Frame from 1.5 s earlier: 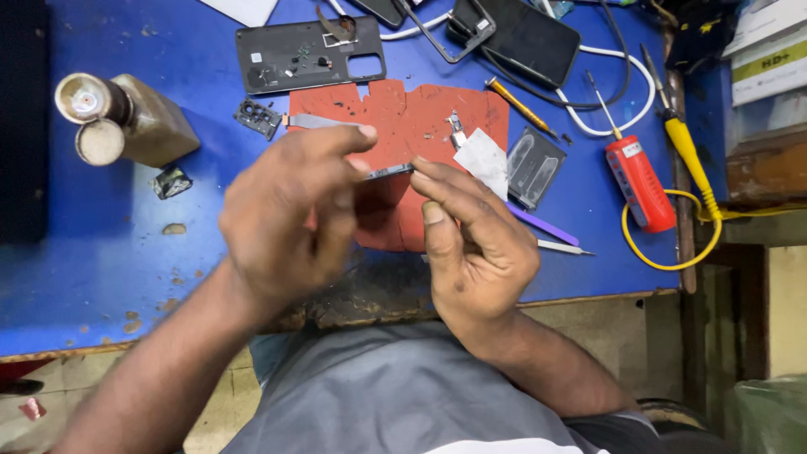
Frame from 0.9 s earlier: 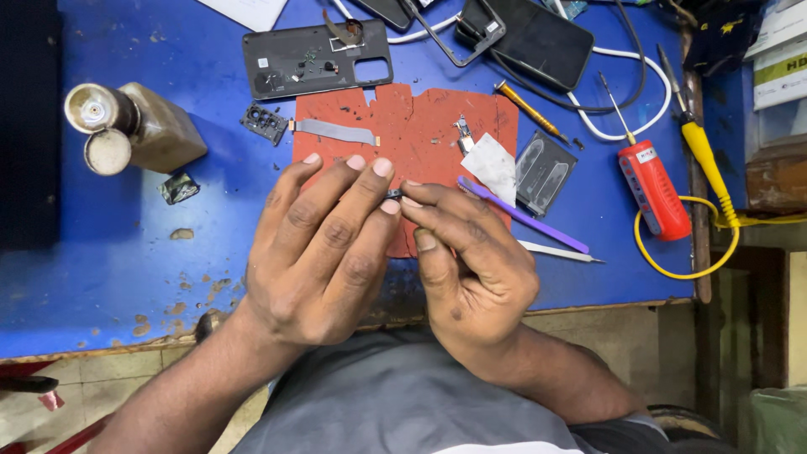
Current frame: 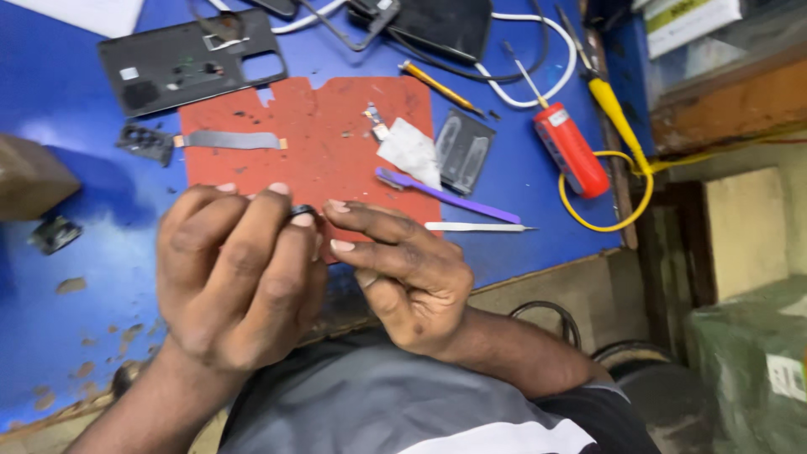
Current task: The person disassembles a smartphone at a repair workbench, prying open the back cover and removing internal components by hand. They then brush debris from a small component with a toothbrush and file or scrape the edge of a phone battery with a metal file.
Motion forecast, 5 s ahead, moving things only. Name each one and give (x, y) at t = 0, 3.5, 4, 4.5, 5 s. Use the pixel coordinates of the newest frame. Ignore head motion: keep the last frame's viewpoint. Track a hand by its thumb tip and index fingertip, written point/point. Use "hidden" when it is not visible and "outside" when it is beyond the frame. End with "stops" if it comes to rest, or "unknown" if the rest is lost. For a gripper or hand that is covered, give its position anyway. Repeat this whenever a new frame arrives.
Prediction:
black smartphone body with screen: (288, 217) (295, 242) (291, 231) (237, 195) (243, 208)
left hand: (304, 221)/(301, 220) (316, 241)/(302, 234) (317, 226)/(290, 235) (282, 184)/(240, 195) (287, 196)/(248, 216)

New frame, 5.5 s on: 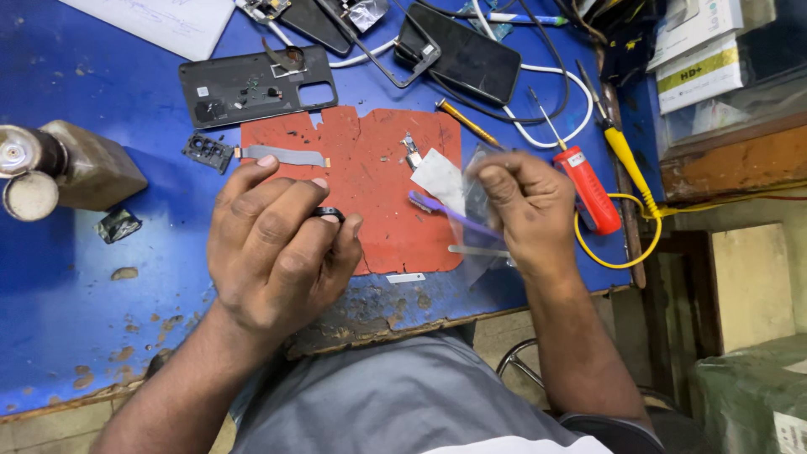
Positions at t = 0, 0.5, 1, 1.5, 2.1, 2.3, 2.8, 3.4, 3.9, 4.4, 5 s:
black smartphone body with screen: (320, 216) (307, 219) (306, 236) (304, 247) (305, 247) (310, 249) (313, 250) (321, 250) (330, 249) (342, 247) (355, 243)
thin clear plastic sheet: (485, 217) (458, 245) (381, 256) (378, 250) (379, 253) (381, 257) (383, 257) (391, 251) hidden hidden hidden
left hand: (352, 209)/(326, 222) (333, 221)/(310, 223) (301, 247)/(300, 242) (297, 258)/(295, 254) (296, 257)/(295, 255) (305, 262)/(301, 258) (308, 264)/(304, 257) (313, 266)/(315, 257) (327, 268)/(327, 256) (341, 264)/(341, 254) (353, 263)/(357, 249)
right hand: (494, 174)/(485, 186) (417, 235)/(433, 221) (333, 251)/(359, 249) (318, 267)/(339, 261) (321, 268)/(346, 264) (321, 270)/(345, 266) (322, 274)/(349, 266) (333, 275)/(356, 262) (346, 261)/(370, 259) (359, 257)/(381, 256) (376, 250)/(391, 237)

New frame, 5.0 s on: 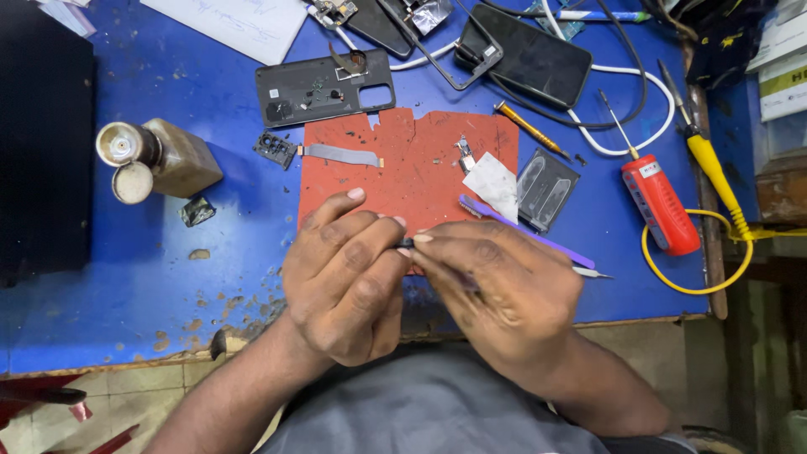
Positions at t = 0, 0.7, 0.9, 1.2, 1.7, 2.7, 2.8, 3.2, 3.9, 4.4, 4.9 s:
black smartphone body with screen: (400, 243) (381, 205) (389, 205) (393, 205) (393, 204) (404, 198) (413, 198) (415, 210) (408, 199) (400, 202) (408, 215)
thin clear plastic sheet: hidden (478, 190) (467, 194) (457, 202) (440, 209) (484, 152) (483, 149) (498, 162) (487, 196) (492, 220) (490, 218)
left hand: (397, 263)/(400, 250) (339, 175)/(432, 180) (351, 182)/(441, 183) (364, 186)/(447, 183) (350, 200)/(453, 195) (361, 186)/(460, 167) (385, 184)/(462, 175) (383, 188)/(457, 186) (372, 178)/(450, 174) (364, 184)/(435, 173) (402, 181)/(421, 185)
right hand: (420, 252)/(434, 240) (445, 183)/(443, 164) (445, 193)/(437, 173) (431, 197)/(421, 176) (412, 212)/(408, 187) (442, 164)/(437, 142) (448, 162)/(448, 140) (465, 171)/(470, 147) (477, 203)/(459, 147) (466, 223)/(456, 148) (453, 221)/(455, 214)

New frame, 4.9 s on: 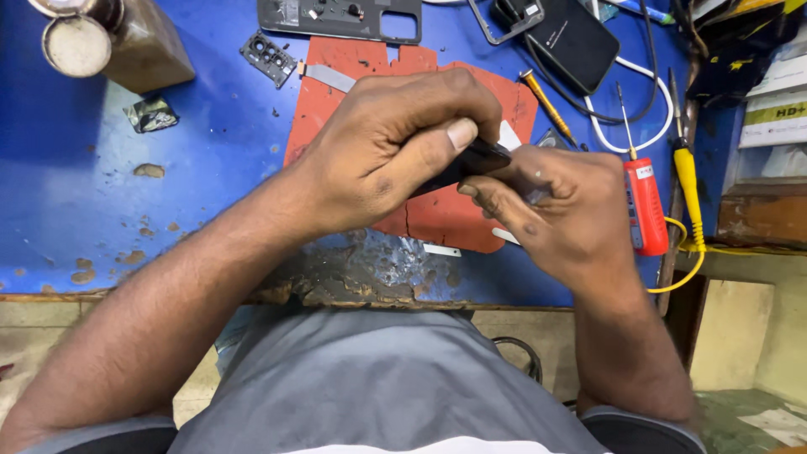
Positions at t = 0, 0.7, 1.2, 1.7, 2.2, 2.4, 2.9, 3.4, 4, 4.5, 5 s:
black smartphone body with screen: (454, 168) (445, 178) (441, 181) (433, 175) (431, 161) (430, 159) (440, 166) (451, 198) (455, 198) (456, 201) (456, 206)
thin clear plastic sheet: (517, 189) hidden hidden (524, 191) (503, 186) (493, 182) (509, 180) (510, 205) (510, 206) (514, 206) hidden
left hand: (462, 125)/(474, 136) (432, 144)/(457, 147) (416, 156)/(446, 158) (413, 153)/(456, 160) (384, 146)/(469, 147) (380, 152)/(473, 143) (386, 152)/(482, 136) (450, 141)/(493, 161) (451, 132)/(497, 169) (456, 137)/(502, 175) (470, 157)/(494, 180)
right hand: (475, 185)/(478, 178) (428, 212)/(428, 199) (418, 215)/(415, 201) (463, 195)/(496, 177) (484, 171)/(519, 158) (485, 154)/(520, 146) (497, 138)/(526, 110) (498, 154)/(513, 142) (517, 140)/(527, 135) (524, 135)/(533, 130) (489, 172)/(512, 153)

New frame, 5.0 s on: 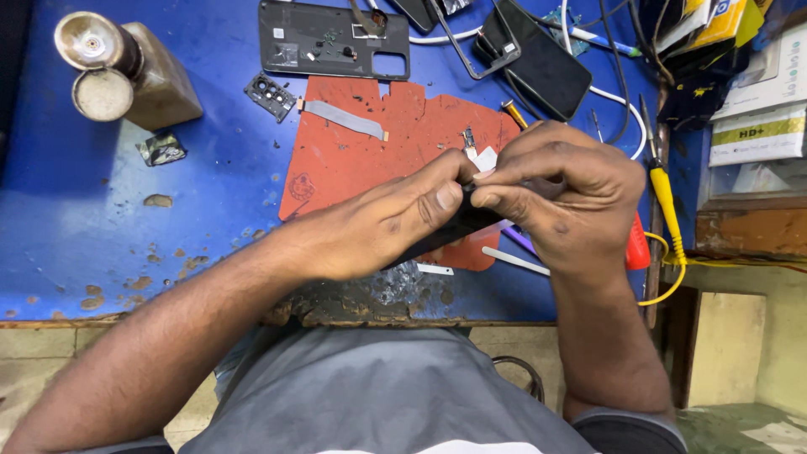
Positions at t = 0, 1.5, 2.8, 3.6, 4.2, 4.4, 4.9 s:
black smartphone body with screen: (444, 227) (415, 198) (363, 195) (373, 206) (367, 214) (367, 214) (387, 209)
thin clear plastic sheet: hidden (559, 178) (477, 161) (461, 211) (438, 216) (436, 219) (475, 163)
left hand: (453, 184)/(479, 202) (302, 117)/(393, 66) (286, 137)/(331, 129) (324, 161)/(363, 159) (340, 178)/(372, 176) (343, 181)/(375, 181) (353, 175)/(383, 173)
right hand: (473, 196)/(493, 178) (516, 179)/(528, 163) (443, 211)/(455, 184) (402, 198)/(421, 185) (385, 194)/(404, 181) (382, 199)/(401, 183) (399, 192)/(417, 177)

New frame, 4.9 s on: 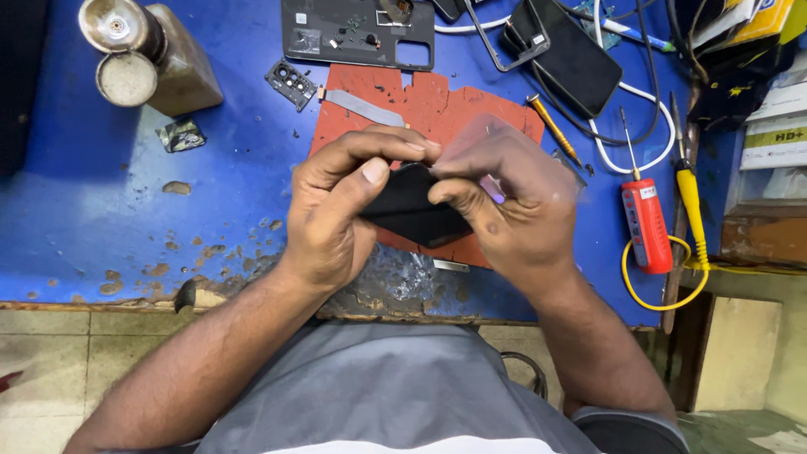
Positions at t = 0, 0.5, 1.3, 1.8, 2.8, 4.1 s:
black smartphone body with screen: (410, 206) (412, 196) (437, 151) (478, 164) (469, 170) (425, 164)
thin clear plastic sheet: (504, 161) (489, 210) (497, 235) (540, 154) (456, 257) (458, 278)
left hand: (378, 170)/(407, 168) (360, 146)/(393, 147) (305, 138)/(338, 113) (484, 187)/(518, 98) (477, 188)/(518, 156) (455, 153)/(470, 106)
right hand: (423, 188)/(443, 173) (475, 216)/(467, 174) (507, 193)/(506, 162) (492, 186)/(517, 107) (462, 217)/(477, 187) (445, 235)/(456, 192)

